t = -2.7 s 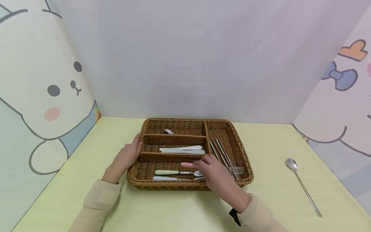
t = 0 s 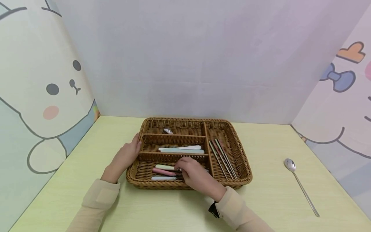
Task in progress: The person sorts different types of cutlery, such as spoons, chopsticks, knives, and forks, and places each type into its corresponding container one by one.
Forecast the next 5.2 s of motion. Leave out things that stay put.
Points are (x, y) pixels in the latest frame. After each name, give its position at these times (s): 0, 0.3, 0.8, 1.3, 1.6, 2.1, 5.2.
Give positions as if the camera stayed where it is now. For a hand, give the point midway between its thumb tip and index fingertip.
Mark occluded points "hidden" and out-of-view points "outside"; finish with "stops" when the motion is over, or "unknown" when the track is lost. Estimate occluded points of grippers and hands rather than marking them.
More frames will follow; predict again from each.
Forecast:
right hand: (177, 172) (184, 168) (202, 161) (229, 154) (248, 153) (272, 158) unknown

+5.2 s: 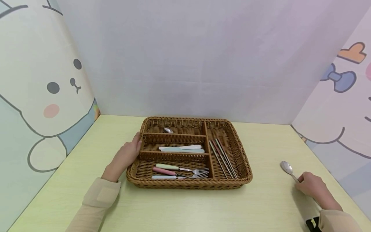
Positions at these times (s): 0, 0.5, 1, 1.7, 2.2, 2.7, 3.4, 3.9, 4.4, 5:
long metal spoon: hidden (301, 178) (290, 169) (268, 147) (244, 135) (229, 130) (212, 130) (203, 130) (198, 130) (192, 133)

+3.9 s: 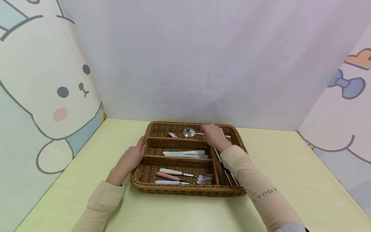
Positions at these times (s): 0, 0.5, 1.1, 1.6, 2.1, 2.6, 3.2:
long metal spoon: (207, 135) (201, 134) (196, 137) hidden hidden hidden hidden
right hand: (205, 135) (198, 135) (195, 142) (193, 142) stops

